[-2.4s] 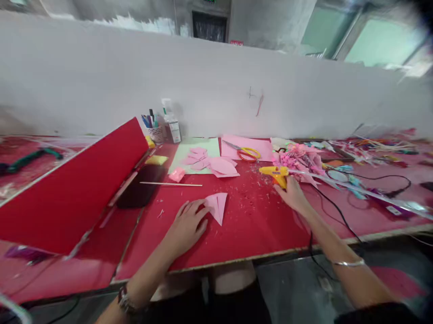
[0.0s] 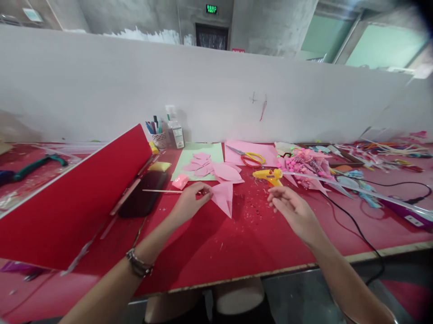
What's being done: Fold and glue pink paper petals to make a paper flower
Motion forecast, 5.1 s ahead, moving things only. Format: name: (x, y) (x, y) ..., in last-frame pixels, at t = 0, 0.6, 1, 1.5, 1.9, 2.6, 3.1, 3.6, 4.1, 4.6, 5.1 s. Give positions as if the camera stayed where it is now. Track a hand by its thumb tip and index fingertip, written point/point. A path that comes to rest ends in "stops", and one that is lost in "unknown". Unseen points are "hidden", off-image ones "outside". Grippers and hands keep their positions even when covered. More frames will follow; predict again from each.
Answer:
folded pink paper cone: (224, 196) (220, 192) (221, 197) (222, 202) (225, 203) (226, 206) (231, 208) (225, 200) (224, 197) (219, 193) (218, 191)
left hand: (211, 193)/(212, 196) (207, 187)/(204, 188) (211, 191)/(209, 189) (216, 195)/(213, 193) (214, 192)/(217, 194) (221, 201)/(222, 206) (223, 204)/(223, 211) (218, 199)/(218, 205) (219, 198)/(217, 206) (215, 195)/(213, 199) (213, 194)/(212, 198)
right hand: (274, 200)/(270, 194) (231, 193)/(226, 192) (227, 197)/(221, 196) (226, 201)/(222, 201) (226, 199)/(227, 202) (225, 202)/(228, 202) (228, 198)/(226, 201) (226, 202)/(223, 202) (225, 204)/(225, 207) (224, 207)/(228, 212) (224, 208)/(227, 213)

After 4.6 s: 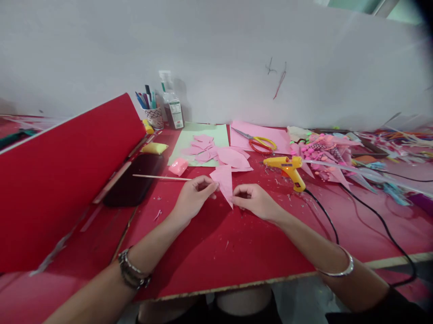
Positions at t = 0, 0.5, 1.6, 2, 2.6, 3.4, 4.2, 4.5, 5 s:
folded pink paper cone: (224, 182) (222, 180) (227, 180) (226, 217) (226, 218) (226, 218) (226, 219) (226, 218) (223, 201)
left hand: (219, 184)/(217, 190) (217, 183)/(215, 188) (215, 185)/(215, 185) (211, 220)/(221, 217) (211, 225)/(217, 223) (211, 224)/(215, 224) (211, 224)/(215, 224) (218, 232)/(220, 218) (222, 220)/(226, 220)
right hand: (230, 199)/(234, 205) (230, 200)/(232, 206) (243, 179)/(238, 184) (238, 197)/(225, 199) (233, 200)/(221, 198) (231, 198)/(221, 193) (233, 199)/(220, 197) (235, 196)/(226, 193) (244, 187)/(235, 188)

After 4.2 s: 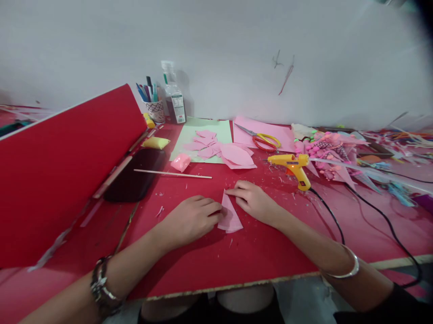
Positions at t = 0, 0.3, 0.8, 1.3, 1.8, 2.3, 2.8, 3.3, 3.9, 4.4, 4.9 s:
folded pink paper cone: (229, 216) (230, 215) (227, 198) (219, 181) (224, 193) (233, 189) (228, 183) (226, 180) (229, 184) (224, 183) (219, 182)
left hand: (215, 221)/(218, 221) (222, 229)/(224, 216) (226, 217)/(230, 217) (209, 170)/(208, 175) (216, 176)/(214, 188) (231, 195)/(228, 211) (226, 189)/(219, 205) (224, 186)/(216, 202) (228, 190)/(223, 206) (228, 189)/(220, 207) (221, 182)/(213, 199)
right hand: (237, 196)/(223, 194) (240, 193)/(230, 190) (250, 184)/(240, 185) (251, 180)/(242, 173) (233, 204)/(238, 208) (233, 205)/(234, 214) (231, 212)/(234, 217) (231, 216)/(234, 218) (233, 199)/(235, 211) (230, 208)/(234, 215) (230, 208)/(231, 219)

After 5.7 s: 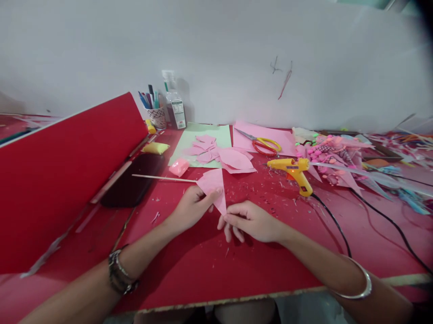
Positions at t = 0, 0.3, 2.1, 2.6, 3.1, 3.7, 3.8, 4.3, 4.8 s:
folded pink paper cone: (214, 187) (214, 188) (203, 179) (195, 168) (181, 141) (174, 139) (182, 144) (190, 156) (193, 160)
scissors with yellow and red handles: (259, 141) (259, 141) (242, 132) (225, 99) (280, 185) (259, 206) stops
left hand: (221, 193)/(213, 209) (219, 186)/(222, 199) (207, 176)/(210, 191) (201, 168)/(200, 184) (190, 144)/(180, 171) (186, 139)/(181, 165) (193, 146)/(187, 170) (203, 157)/(190, 182) (200, 155)/(187, 192)
right hand: (225, 216)/(220, 230) (225, 219)/(219, 230) (245, 136)/(248, 133) (219, 121)/(223, 132) (265, 211)/(264, 200) (249, 230)/(264, 216) (249, 232)/(263, 217) (252, 229)/(269, 220) (255, 232)/(269, 221)

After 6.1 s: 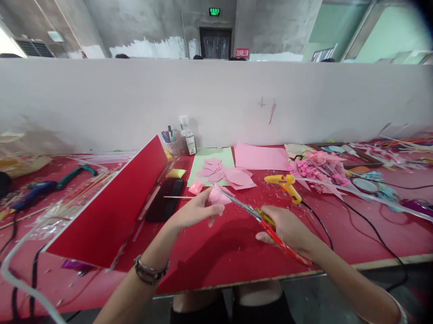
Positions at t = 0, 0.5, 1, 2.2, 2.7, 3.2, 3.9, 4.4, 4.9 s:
folded pink paper cone: (218, 195) (214, 201) hidden (211, 200) (210, 206) (217, 204) (186, 226) stops
scissors with yellow and red handles: (257, 215) (254, 218) (266, 221) (250, 153) (254, 156) (257, 159) stops
stack of pink paper petals: (239, 177) (239, 177) (239, 177) (239, 177) (239, 177) (236, 178) (231, 178) (225, 183) (227, 171)
left hand: (225, 205)/(223, 207) (223, 195)/(225, 203) (206, 165)/(206, 172) (213, 205)/(210, 195) (212, 209)/(208, 201) (214, 211)/(214, 213) (179, 230)/(182, 219) (220, 203)/(212, 185) (217, 194)/(216, 183)
right hand: (255, 236)/(266, 226) (251, 239)/(266, 228) (263, 237)/(278, 232) (243, 154)/(253, 153) unknown

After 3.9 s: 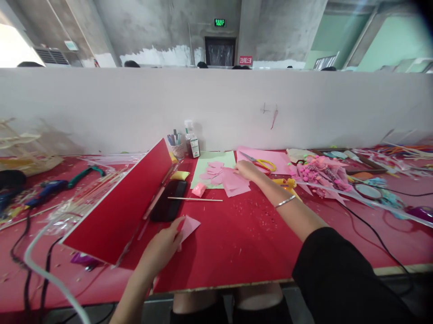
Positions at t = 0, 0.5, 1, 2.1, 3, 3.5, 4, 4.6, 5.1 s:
stack of pink paper petals: (234, 181) (228, 186) (230, 173) stops
wide pink paper petal: hidden (232, 205) (231, 205) (256, 233) (249, 242) (249, 236) stops
left hand: (183, 230)/(185, 219) (223, 205)/(215, 187) (220, 196)/(219, 186) (240, 243)/(249, 236) (238, 257)/(250, 248) (242, 246)/(243, 247) (239, 242)/(233, 249) stops
right hand: (233, 173)/(236, 172) (229, 180)/(229, 181) (233, 165)/(236, 170) (264, 229)/(258, 222) (269, 254)/(262, 251) (264, 251)/(263, 253) (261, 247)/(265, 252) (271, 248)/(268, 248) (265, 260)/(255, 250)

